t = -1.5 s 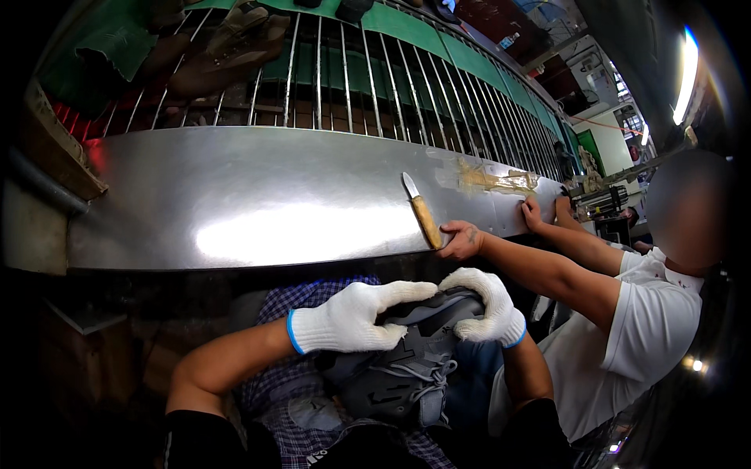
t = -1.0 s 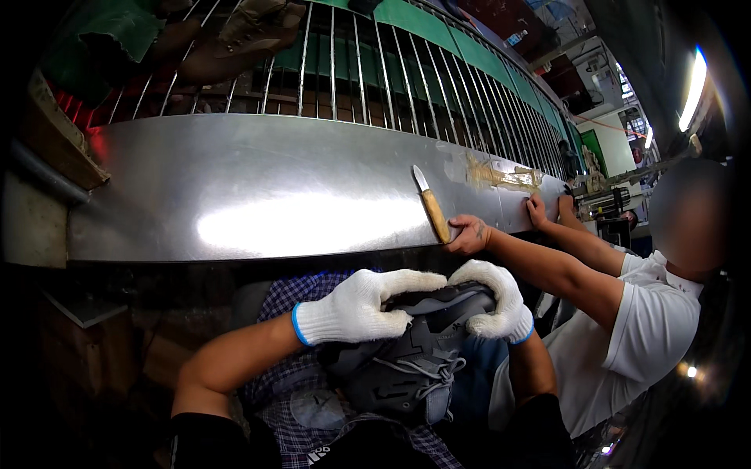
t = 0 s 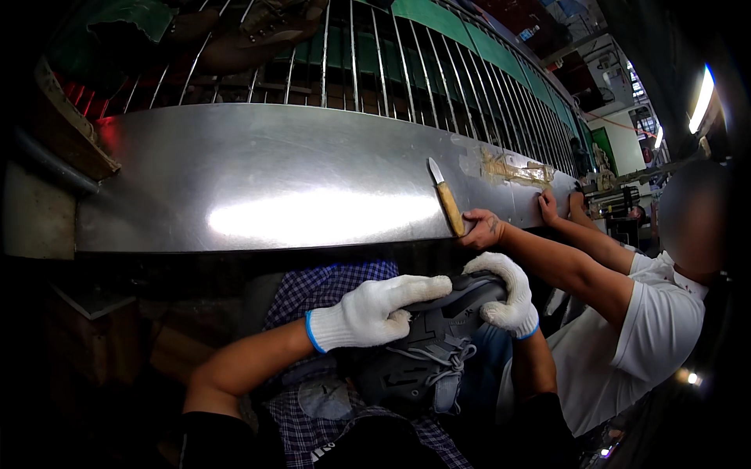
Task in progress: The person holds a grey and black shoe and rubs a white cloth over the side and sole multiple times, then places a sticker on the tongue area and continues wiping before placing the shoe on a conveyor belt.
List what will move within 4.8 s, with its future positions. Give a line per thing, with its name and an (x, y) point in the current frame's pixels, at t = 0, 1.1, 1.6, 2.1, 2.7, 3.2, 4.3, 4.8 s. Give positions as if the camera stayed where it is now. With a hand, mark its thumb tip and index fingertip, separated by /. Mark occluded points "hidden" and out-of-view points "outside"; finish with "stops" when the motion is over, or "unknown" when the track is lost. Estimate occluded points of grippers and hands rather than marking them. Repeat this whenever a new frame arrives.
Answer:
grey and black shoe: (422, 345) (363, 316) (364, 307) (365, 303) (367, 310) (375, 309) (373, 316) (377, 317)
left hand: (399, 314)/(443, 280) (350, 278)/(355, 221) (352, 278)/(356, 229) (364, 282)/(368, 227) (369, 275)/(378, 220) (394, 227)/(385, 233) (384, 221)/(379, 228) (390, 247)/(376, 237)
right hand: (476, 319)/(470, 268) (399, 318)/(411, 250) (399, 287)/(411, 253) (383, 245)/(384, 216) (390, 251)/(390, 218) (398, 301)/(410, 252) (399, 280)/(401, 233) (396, 295)/(409, 238)

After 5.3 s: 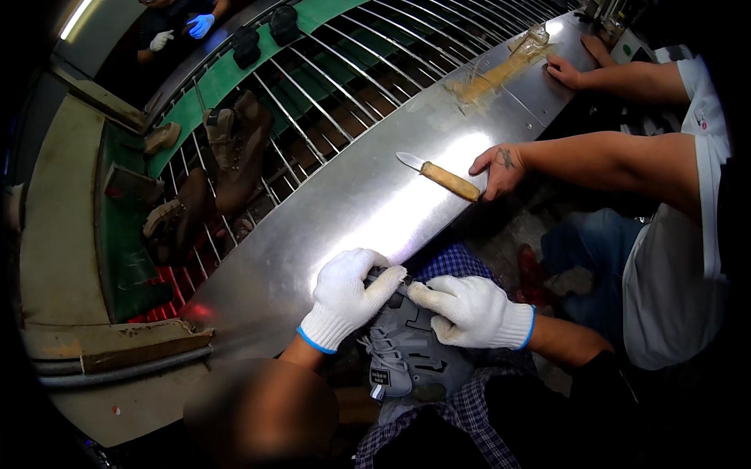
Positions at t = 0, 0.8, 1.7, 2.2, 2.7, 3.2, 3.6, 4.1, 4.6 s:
grey and black shoe: (413, 345) (409, 336) (419, 340) (400, 340) (426, 320) (451, 347) (450, 331) (428, 326) (442, 343)
left hand: (401, 273)/(386, 269) (333, 260)/(362, 260) (335, 266)/(336, 250) (316, 328)/(372, 296) (375, 261)/(403, 271) (401, 272)/(428, 254) (407, 269)/(431, 254) (379, 254)/(400, 246) (383, 261)/(401, 260)
right hand: (440, 317)/(414, 285) (393, 283)/(399, 269) (385, 294)/(393, 269) (464, 395)/(421, 289) (452, 347)/(442, 298) (464, 347)/(461, 303) (433, 263)/(436, 244) (417, 369)/(403, 312) (466, 393)/(469, 381)

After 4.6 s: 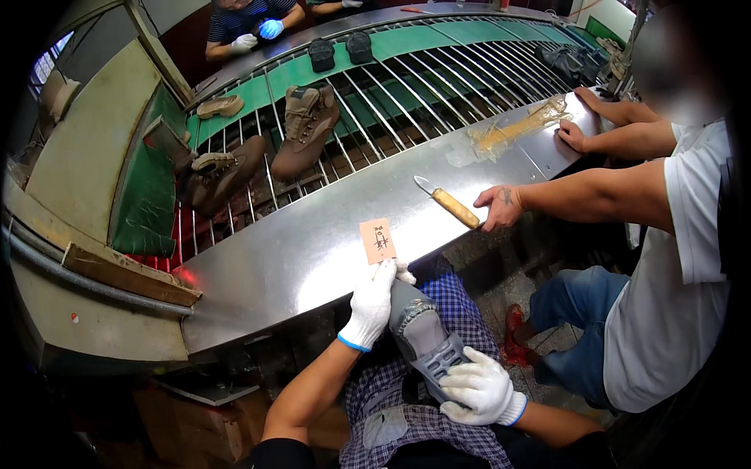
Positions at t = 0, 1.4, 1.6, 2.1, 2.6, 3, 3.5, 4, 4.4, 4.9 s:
grey and black shoe: (429, 346) (416, 328) (414, 323) (415, 320) (407, 323) (415, 315) (410, 316) (414, 328) (419, 343) (407, 316)
left hand: (387, 262)/(403, 265) (430, 368)/(407, 335) (428, 361)/(401, 328) (426, 370)/(408, 326) (421, 371)/(397, 330) (434, 358)/(403, 318) (431, 358)/(396, 317) (434, 363)/(394, 325) (420, 387)/(390, 354) (379, 303)/(366, 264)
right hand: (445, 404)/(450, 390) (439, 376)/(431, 324) (435, 368)/(427, 317) (435, 376)/(427, 318) (429, 373)/(420, 323) (438, 369)/(428, 311) (432, 359)/(421, 302) (441, 359)/(425, 310) (446, 361)/(409, 301) (429, 353)/(397, 313)

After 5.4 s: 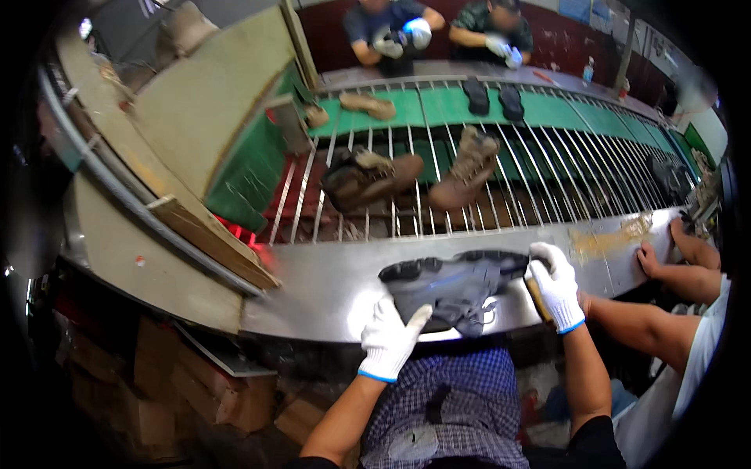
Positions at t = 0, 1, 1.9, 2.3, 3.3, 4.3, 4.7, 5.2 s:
grey and black shoe: (452, 290) (465, 283) (459, 282) (453, 282) (447, 286) (437, 284) stops
wooden-handled knife: (536, 293) (478, 279) (496, 284) (483, 281) (476, 288) (465, 278) (447, 296) (439, 299)
left hand: (426, 312)/(388, 301) (435, 317)/(440, 253) (458, 294)/(459, 233) (454, 292)/(456, 238) (445, 300)/(435, 250) (440, 296)/(429, 250) (425, 294)/(425, 251) (423, 294)/(427, 251)
right hand: (536, 267)/(535, 252) (478, 292)/(495, 288) (486, 297)/(502, 293) (472, 296)/(484, 290) (467, 299)/(483, 295) (458, 288)/(474, 283) (445, 305)/(461, 303) (436, 301)/(450, 298)

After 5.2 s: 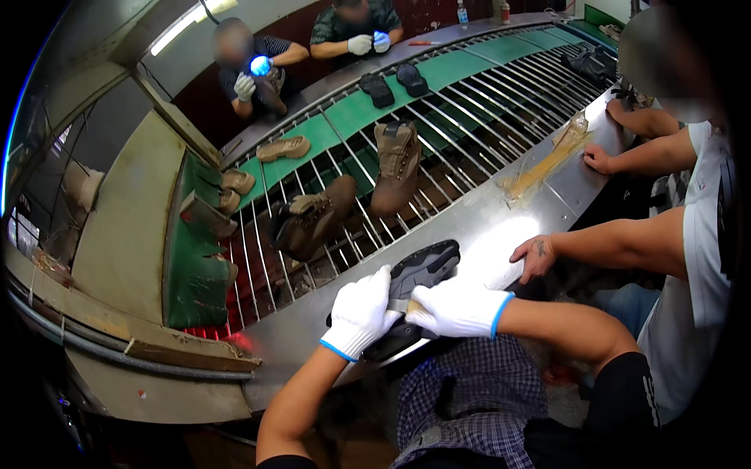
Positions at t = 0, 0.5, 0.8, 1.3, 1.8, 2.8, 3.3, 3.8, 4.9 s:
grey and black shoe: (408, 293) (411, 297) (400, 299) (387, 309) (404, 303) (389, 310) (384, 309) (375, 314) (366, 310)
wooden-handled knife: (415, 307) (479, 294) (477, 307) (453, 292) (452, 305) (413, 310) (413, 305) (391, 323) (365, 328)
left hand: (402, 306)/(386, 266) (431, 291)/(415, 236) (428, 277)/(402, 245) (353, 334)/(320, 297) (398, 314)/(383, 273) (392, 314)/(372, 271) (384, 313)/(367, 270) (365, 323)/(348, 283) (354, 319)/(347, 288)
right hand: (414, 310)/(428, 299) (468, 304)/(469, 299) (463, 318)/(464, 308) (448, 304)/(451, 293) (455, 320)/(462, 297) (412, 326)/(431, 315) (415, 314)/(433, 298) (396, 329)/(412, 313) (372, 333)/(393, 319)

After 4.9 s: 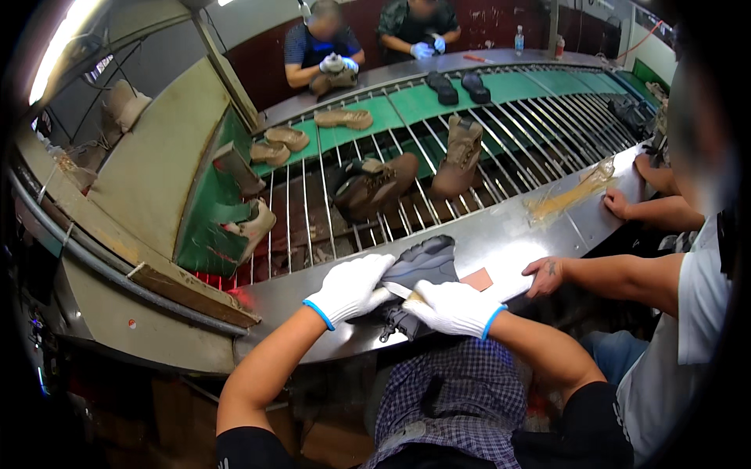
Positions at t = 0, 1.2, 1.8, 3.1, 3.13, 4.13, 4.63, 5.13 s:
grey and black shoe: (406, 284) (374, 308) (392, 362) (384, 390) (382, 391) (521, 178) (504, 196) (504, 196)
wooden-handled knife: (412, 297) (466, 256) (480, 265) stops
left hand: (393, 291)/(392, 260) (378, 297)/(358, 259) (349, 300)/(347, 287) (394, 294)/(430, 294) (395, 295)/(430, 294) (315, 284)/(318, 272) (307, 289)/(302, 276) (302, 292)/(288, 275)
right hand: (410, 306)/(430, 298) (445, 274)/(454, 267) (441, 320)/(437, 319) (462, 357)/(424, 355) (462, 358)/(424, 356) (542, 197)/(523, 189) (477, 241)/(476, 232) (537, 185)/(582, 173)

